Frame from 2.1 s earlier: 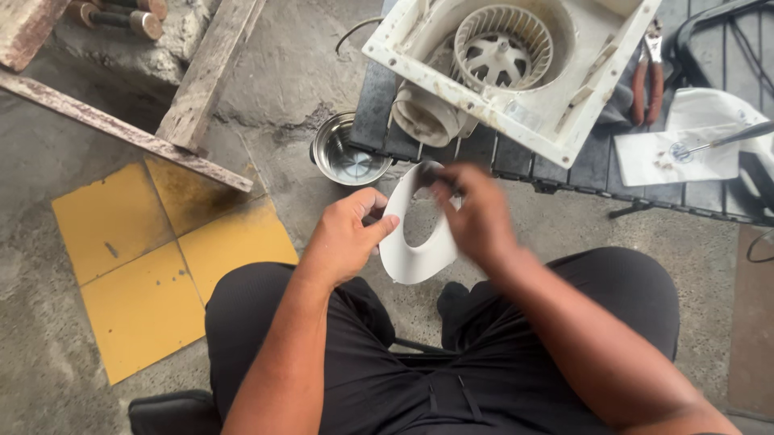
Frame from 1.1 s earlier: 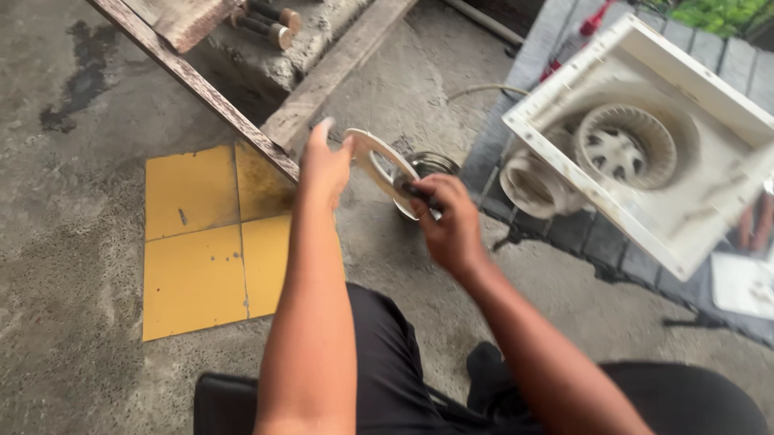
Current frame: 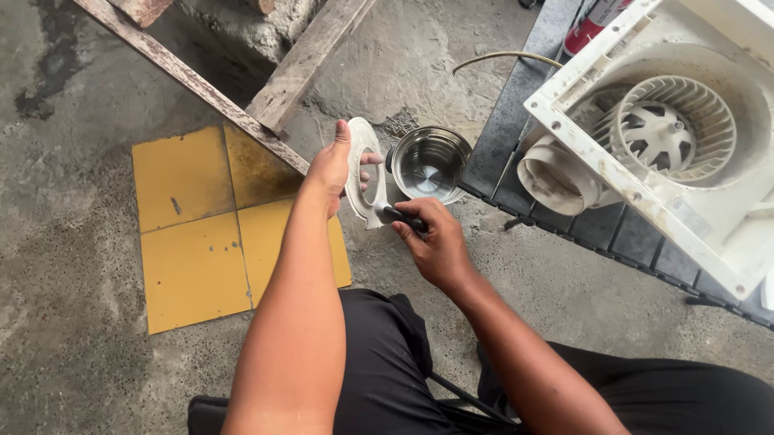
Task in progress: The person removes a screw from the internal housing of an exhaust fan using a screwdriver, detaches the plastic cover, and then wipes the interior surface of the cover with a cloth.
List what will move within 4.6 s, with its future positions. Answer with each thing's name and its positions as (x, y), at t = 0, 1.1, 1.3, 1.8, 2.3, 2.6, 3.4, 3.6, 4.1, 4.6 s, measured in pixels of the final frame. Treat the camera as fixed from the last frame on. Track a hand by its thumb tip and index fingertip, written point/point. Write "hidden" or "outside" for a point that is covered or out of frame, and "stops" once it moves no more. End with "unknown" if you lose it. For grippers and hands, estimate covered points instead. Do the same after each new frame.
white plastic ring cover: (366, 174) (362, 175) (362, 173) (377, 179) (391, 169) (383, 152) (355, 142) (352, 142) (363, 129) (380, 22)
small black-handled brush: (398, 216) (400, 220) (402, 219) (418, 204) (398, 190) (396, 114) (356, 148) (364, 153) (377, 151) outside
left hand: (341, 119)/(368, 137) (345, 130)/(366, 148) (348, 130)/(367, 147) (365, 151)/(379, 161) (370, 133)/(386, 142) (356, 107)/(383, 111) (337, 124)/(352, 119) (339, 128)/(352, 124) (339, 124)/(362, 119) (358, 13)/(371, 15)
right hand: (394, 226)/(397, 209) (397, 230)/(401, 215) (400, 229)/(404, 214) (415, 214)/(418, 203) (392, 195)/(396, 181) (392, 114)/(404, 89) (360, 154)/(356, 146) (375, 162)/(368, 148) (379, 154)/(380, 136) outside

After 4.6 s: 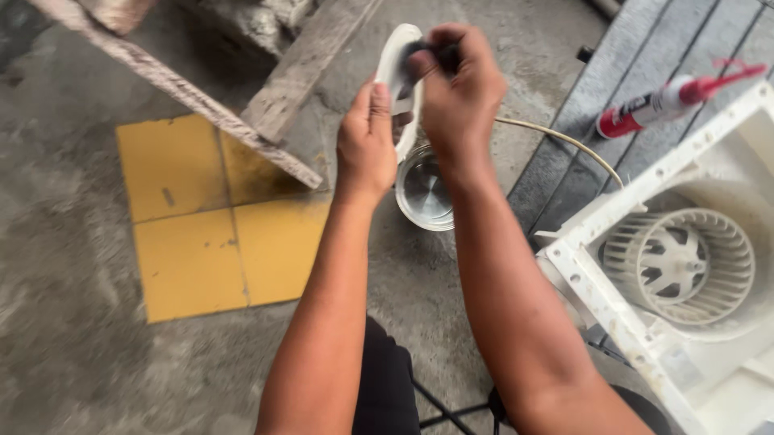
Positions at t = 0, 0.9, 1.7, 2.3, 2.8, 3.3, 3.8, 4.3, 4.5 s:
white plastic ring cover: (402, 92) outside outside outside outside outside outside outside outside
small black-handled brush: (428, 59) outside outside outside outside outside outside outside outside
left hand: (378, 88)/(392, 77) outside outside outside outside outside outside outside outside
right hand: (413, 60)/(428, 42) outside outside outside outside outside outside outside outside

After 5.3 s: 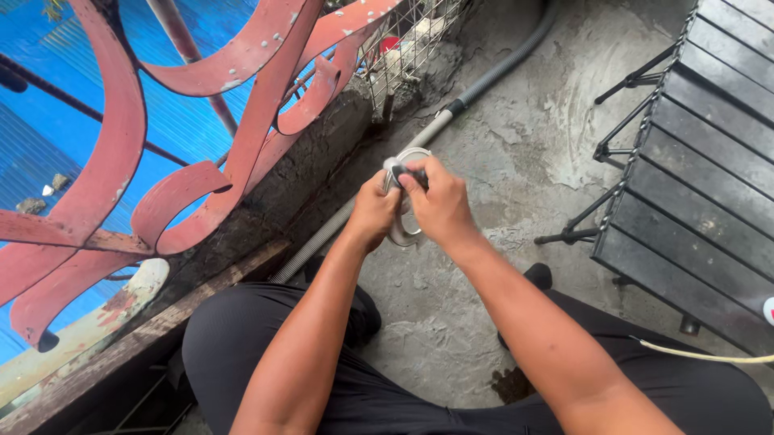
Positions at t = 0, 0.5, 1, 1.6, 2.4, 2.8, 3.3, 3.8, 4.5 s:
white plastic ring cover: (408, 199) (394, 201) (399, 204) (399, 176) (389, 173) (387, 168) (417, 204) (434, 209) (425, 198)
small black-handled brush: (405, 175) (393, 164) (394, 145) (373, 212) (388, 149) (408, 131) (432, 166) (483, 177) (486, 164)
left hand: (402, 187)/(412, 175) (361, 158)/(396, 152) (355, 149)/(394, 155) (356, 156)/(374, 151) (352, 156)/(388, 165) (355, 152)/(383, 165) (399, 162)/(413, 174) (411, 165)/(430, 181) (415, 177)/(426, 186)
right hand: (409, 174)/(416, 164) (395, 158)/(401, 146) (388, 152)/(397, 141) (377, 216)/(372, 202) (383, 153)/(388, 140) (400, 132)/(409, 124) (446, 164)/(454, 153) (478, 174)/(479, 167) (506, 166)/(494, 162)

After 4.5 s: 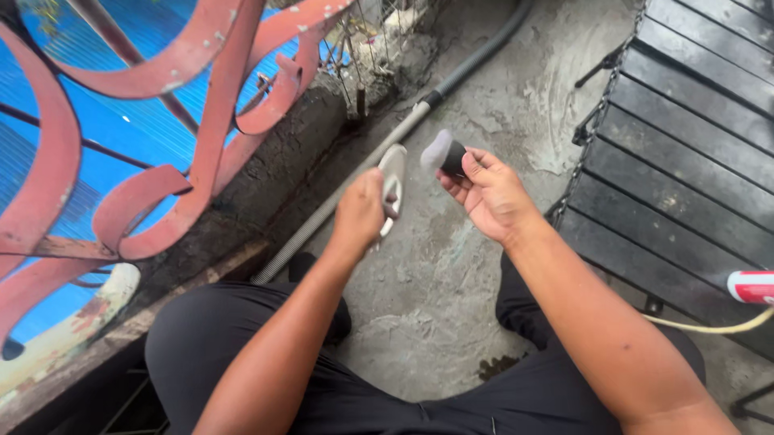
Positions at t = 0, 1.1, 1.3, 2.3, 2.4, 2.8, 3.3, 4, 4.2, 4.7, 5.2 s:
white plastic ring cover: (391, 193) (418, 190) (411, 194) (418, 194) (420, 202) (426, 211) (422, 218) (489, 292) (530, 312) (608, 384) (658, 422)
small black-handled brush: (449, 156) (427, 167) (463, 161) (452, 163) (468, 173) (474, 176) (469, 171) (544, 258) (589, 289) (654, 389) outside
left hand: (377, 173)/(392, 182) (404, 211)/(410, 179) (399, 213)/(407, 184) (402, 209)/(406, 171) (399, 220)/(407, 165) (417, 207)/(421, 184) (411, 212)/(415, 188) (490, 268)/(495, 236) (530, 291)/(544, 263) (618, 376)/(626, 357) (629, 407)/(669, 404)
right hand: (467, 157)/(457, 153) (438, 165)/(446, 155) (458, 159)/(467, 152) (455, 162)/(463, 159) (463, 162)/(473, 157) (465, 178)/(475, 166) (469, 167)/(481, 158) (539, 255)/(553, 248) (582, 279)/(596, 278) (647, 393)/(663, 397) outside

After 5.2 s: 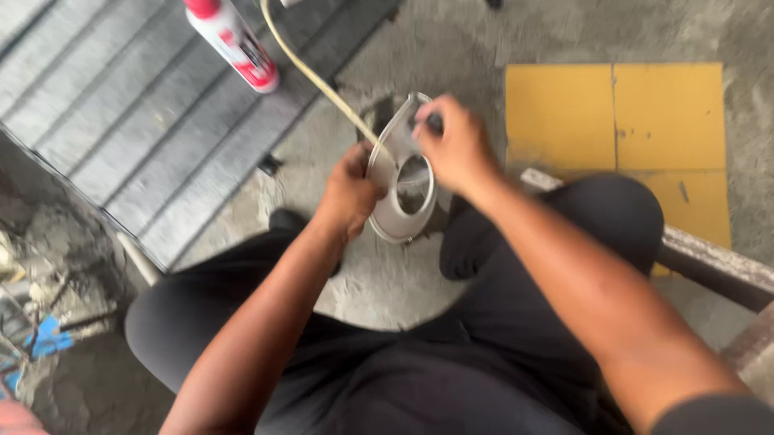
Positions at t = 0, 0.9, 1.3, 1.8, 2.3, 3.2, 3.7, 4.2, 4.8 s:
white plastic ring cover: (403, 172) (411, 169) (392, 178) (380, 197) (380, 217) (383, 225) stops
small black-handled brush: (426, 124) (432, 131) (392, 185) (380, 221) (381, 197) (366, 195) (391, 177) (374, 197) (399, 171)
left hand: (385, 194)/(390, 155) (397, 192)/(394, 157) (385, 190)/(385, 156) (370, 199)/(376, 172) (360, 210)/(359, 190) (369, 207)/(370, 189) (364, 212)/(365, 190) stops
right hand: (418, 125)/(426, 113) (425, 131)/(432, 121) (396, 183)/(391, 170) (398, 217)/(380, 216) (380, 203)/(382, 188) (379, 191)/(381, 179) (390, 184)/(392, 175) (386, 196)/(388, 185) (396, 172)/(400, 162)

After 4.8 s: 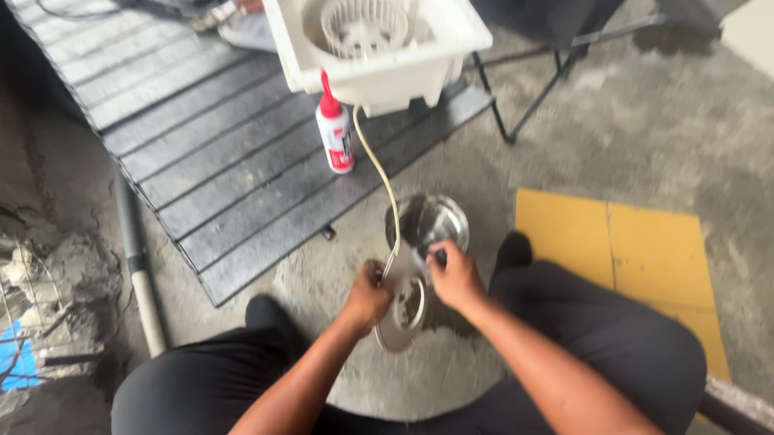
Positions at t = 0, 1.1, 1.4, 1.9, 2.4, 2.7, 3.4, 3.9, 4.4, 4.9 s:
white plastic ring cover: (403, 302) (396, 297) (393, 300) (389, 299) (285, 333) (264, 368) (265, 377) (286, 367) (287, 370) (269, 364)
small black-handled brush: (432, 255) (395, 273) (401, 271) (403, 267) (282, 319) (242, 354) (239, 352) (259, 328) (266, 366) (274, 381)
left hand: (393, 287)/(391, 264) (382, 273)/(374, 256) (385, 273)/(374, 255) (381, 270)/(374, 259) (258, 319)/(259, 303) (230, 358)/(226, 340) (242, 392)/(207, 358) (260, 372)/(239, 339) (236, 361)/(240, 338) (221, 372)/(217, 355)
right hand: (429, 256)/(433, 247) (397, 280)/(398, 266) (404, 276)/(406, 263) (400, 264)/(405, 255) (282, 323)/(278, 308) (245, 351)/(241, 339) (246, 357)/(237, 344) (264, 328)/(261, 315) (262, 370)/(255, 356) (279, 385)/(271, 373)

